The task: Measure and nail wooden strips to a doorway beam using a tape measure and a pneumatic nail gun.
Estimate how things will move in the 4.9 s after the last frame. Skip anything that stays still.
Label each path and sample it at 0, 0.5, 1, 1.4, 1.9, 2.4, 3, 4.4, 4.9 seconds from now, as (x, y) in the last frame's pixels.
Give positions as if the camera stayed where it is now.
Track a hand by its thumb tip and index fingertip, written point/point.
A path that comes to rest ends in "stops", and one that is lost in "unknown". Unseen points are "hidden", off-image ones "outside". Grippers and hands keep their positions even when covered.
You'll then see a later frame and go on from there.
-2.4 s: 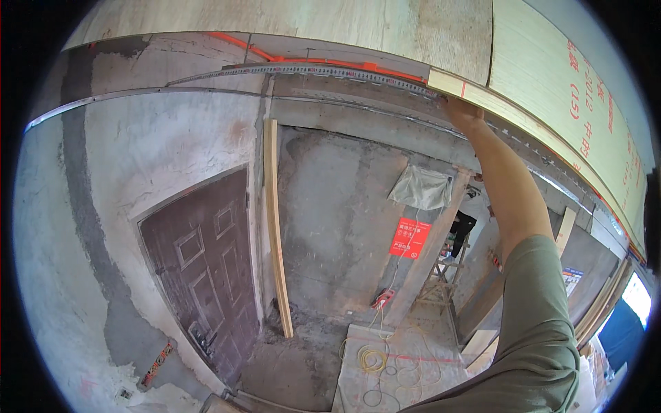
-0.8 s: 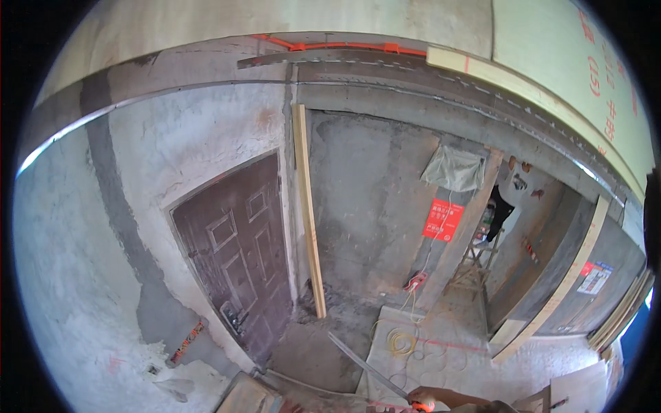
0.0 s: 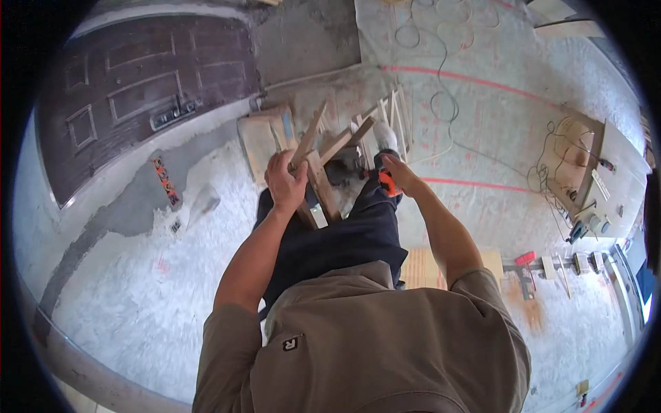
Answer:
orange tape measure: (388, 183) hidden hidden hidden (342, 200) hidden hidden hidden hidden
gray pneumatic nail gun: (351, 165) (351, 165) (337, 168) (355, 165) (430, 171) hidden hidden hidden hidden
left hand: (305, 164)/(292, 152) (304, 178)/(296, 165) (299, 186)/(292, 173) (309, 180)/(302, 167) (320, 165)/(309, 156) unknown
right hand: (387, 154)/(380, 163) (349, 210)/(344, 207) (336, 197)/(333, 190) (353, 197)/(352, 192) (430, 174)/(435, 172) (518, 131)/(516, 118) (434, 175)/(447, 161) unknown

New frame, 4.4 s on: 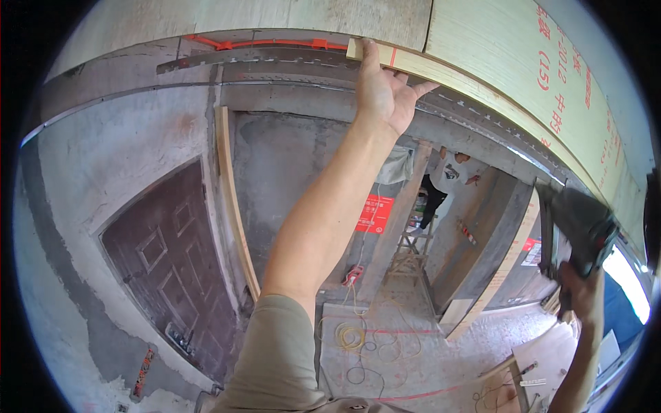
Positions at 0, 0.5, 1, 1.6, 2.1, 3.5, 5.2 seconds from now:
gray pneumatic nail gun: (574, 235) (507, 47) (469, 37) (462, 38) (543, 142) (365, 132) (465, 89)
left hand: (358, 41)/(391, 34) (369, 42)/(392, 41) (371, 42)/(393, 39) (395, 63)/(397, 50) (366, 51)/(369, 26) (332, 34)/(355, 19) (380, 44)/(396, 33)
right hand: (563, 266)/(569, 258) (500, 73)/(509, 58) (441, 61)/(458, 55) (443, 62)/(446, 50) (546, 175)/(546, 168) (389, 151)/(387, 158) (509, 121)/(504, 115)

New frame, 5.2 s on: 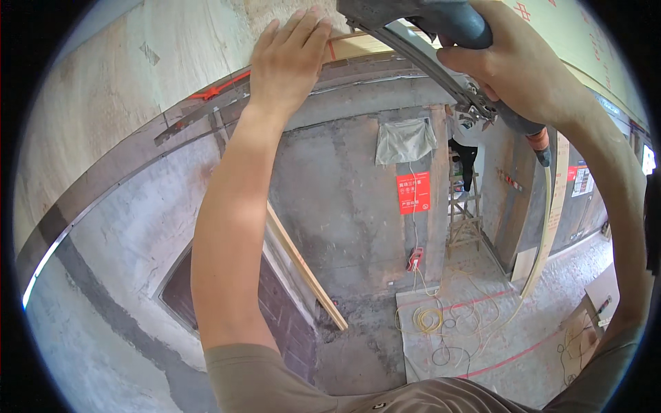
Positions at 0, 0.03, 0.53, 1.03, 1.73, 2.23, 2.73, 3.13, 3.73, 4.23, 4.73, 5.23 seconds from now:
gray pneumatic nail gun: (444, 39) (441, 39) (427, 45) (427, 50) (497, 150) (465, 185) (439, 204) (448, 194) (522, 62) (497, 53) (468, 37) (459, 42)
left hand: (325, 39)/(332, 23) (324, 41)/(332, 24) (332, 38)/(333, 19) (327, 46)/(333, 25) (315, 42)/(331, 15) (272, 65)/(282, 30) (278, 48)/(294, 18) (342, 29)/(333, 57) (357, 28)/(350, 42) (371, 28)/(355, 44) (367, 25)/(348, 45) (372, 27)/(346, 41)
right hand: (462, 55)/(460, 51) (465, 59)/(462, 52) (429, 47)/(433, 46) (429, 65)/(439, 68) (492, 182)/(492, 172) (465, 208)/(464, 200) (441, 224)/(440, 216) (447, 216)/(449, 206) (531, 96)/(531, 87) (507, 92)/(511, 90) (468, 60)/(481, 60) (461, 65)/(472, 69)

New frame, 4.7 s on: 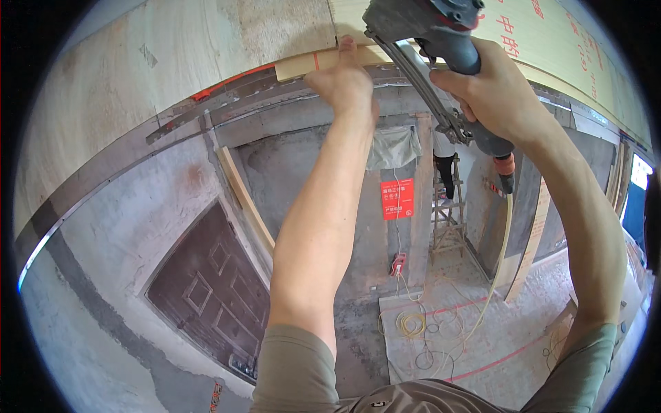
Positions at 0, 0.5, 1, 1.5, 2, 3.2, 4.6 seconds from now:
gray pneumatic nail gun: (439, 52) (430, 56) (509, 120) (481, 265) (435, 297) (396, 313) (479, 304)
left hand: (348, 38)/(331, 57) (353, 41)/(328, 53) (368, 62)/(356, 69) (337, 49)/(334, 26) (306, 44)/(319, 20) (276, 55)/(314, 14) (340, 48)/(344, 26)
right hand: (436, 73)/(450, 73) (430, 78)/(442, 81) (503, 153)/(508, 149) (473, 277)/(474, 276) (431, 310)/(433, 304) (395, 324)/(397, 319) (472, 314)/(476, 308)

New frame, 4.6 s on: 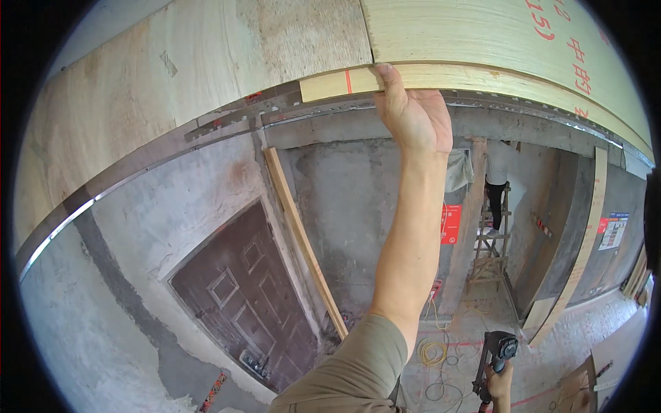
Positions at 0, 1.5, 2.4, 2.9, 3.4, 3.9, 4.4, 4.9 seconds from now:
gray pneumatic nail gun: (497, 359) (327, 89) (438, 52) (404, 55) (443, 31) (464, 50) (388, 67) (376, 60)
left hand: (378, 63)/(385, 36) (329, 51)/(325, 46) (308, 52)/(324, 68) (310, 56)/(323, 66) (329, 96)/(296, 78) (323, 69)/(314, 52) (308, 74)/(300, 57) (305, 71)/(303, 55)
right hand: (487, 369)/(493, 363) (384, 124)/(339, 81) (435, 65)/(454, 29) (404, 66)/(436, 55) (454, 42)/(476, 35) (469, 66)/(486, 65) (386, 50)/(409, 47) (404, 62)/(422, 55)

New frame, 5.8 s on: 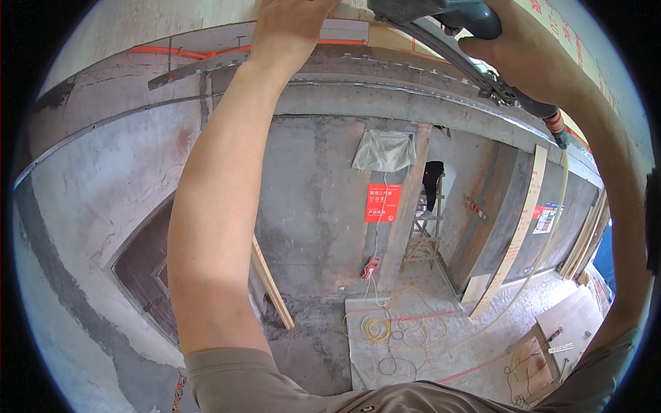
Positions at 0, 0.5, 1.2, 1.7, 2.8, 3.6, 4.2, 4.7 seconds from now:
gray pneumatic nail gun: (456, 29) (482, 45) (532, 72) (522, 72) (510, 64) (512, 67) (474, 293) (423, 336)
left hand: (322, 7)/outside (312, 12)/outside (420, 32)/(432, 15) (419, 40)/(437, 24) (393, 40)/(422, 14) (389, 35)/(430, 6) (427, 43)/(443, 11) (391, 27)/outside
right hand: (474, 36)/(478, 34) (510, 64)/(513, 65) (548, 89)/(546, 87) (533, 89)/(530, 97) (533, 91)/(531, 97) (527, 101)/(525, 107) (471, 311)/(473, 299) (424, 349)/(429, 346)

